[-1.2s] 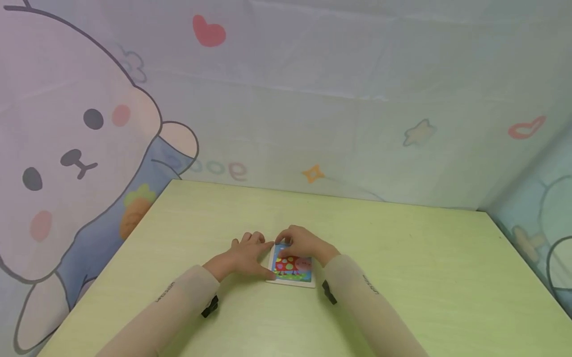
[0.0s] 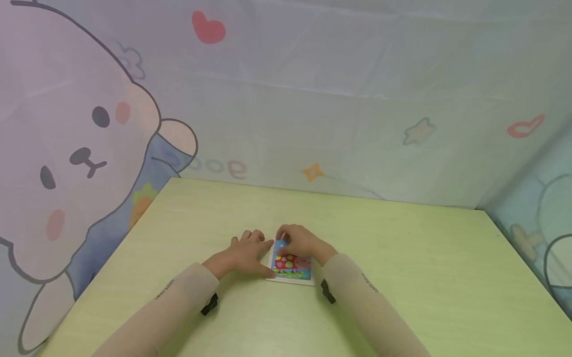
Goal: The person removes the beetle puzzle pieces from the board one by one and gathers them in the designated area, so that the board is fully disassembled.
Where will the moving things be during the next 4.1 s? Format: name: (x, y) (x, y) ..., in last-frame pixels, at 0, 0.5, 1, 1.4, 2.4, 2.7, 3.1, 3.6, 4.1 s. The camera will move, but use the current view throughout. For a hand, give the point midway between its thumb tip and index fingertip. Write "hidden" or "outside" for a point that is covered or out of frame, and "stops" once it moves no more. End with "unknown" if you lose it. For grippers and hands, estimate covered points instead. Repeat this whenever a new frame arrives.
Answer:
blue sky corner puzzle piece: (280, 245) (280, 244) (295, 228) (329, 226) (345, 236) stops
right hand: (276, 243) (277, 242) (294, 223) (325, 220) (339, 229) (339, 227) (325, 219) (295, 236) (287, 244)

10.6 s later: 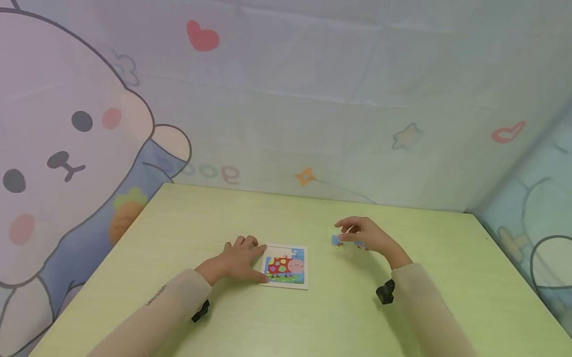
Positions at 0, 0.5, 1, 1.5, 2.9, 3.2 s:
right hand: (332, 229) (305, 243) (293, 251) (291, 255) (292, 247) (294, 246)

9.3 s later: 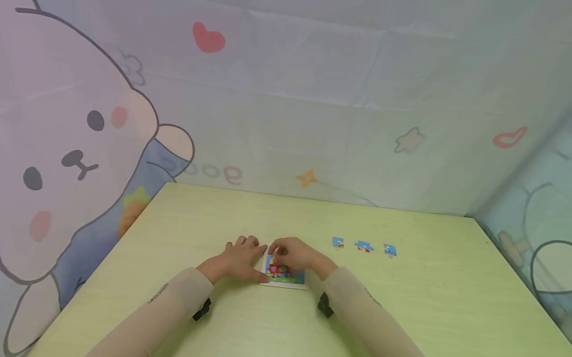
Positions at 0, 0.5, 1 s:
blue and red spotted edge puzzle piece: (272, 261) (274, 260) (300, 260)
right hand: (271, 253) (274, 249) (300, 247)

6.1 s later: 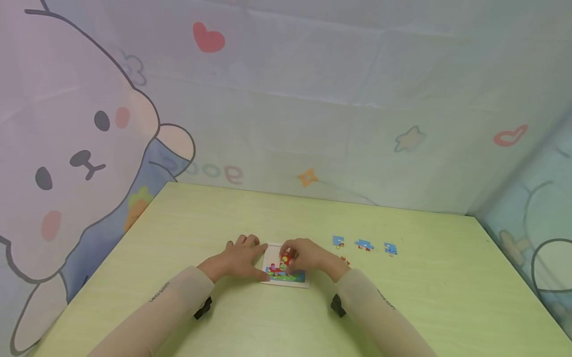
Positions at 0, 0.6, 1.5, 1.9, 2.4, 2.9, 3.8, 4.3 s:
red puzzle piece with yellow spots: (287, 259) (288, 257) (288, 258) (291, 256) (320, 252) (356, 255) (366, 259) (366, 261)
right hand: (282, 259) (283, 258) (286, 253) (289, 249) (315, 244) (350, 245) (358, 253) (358, 252)

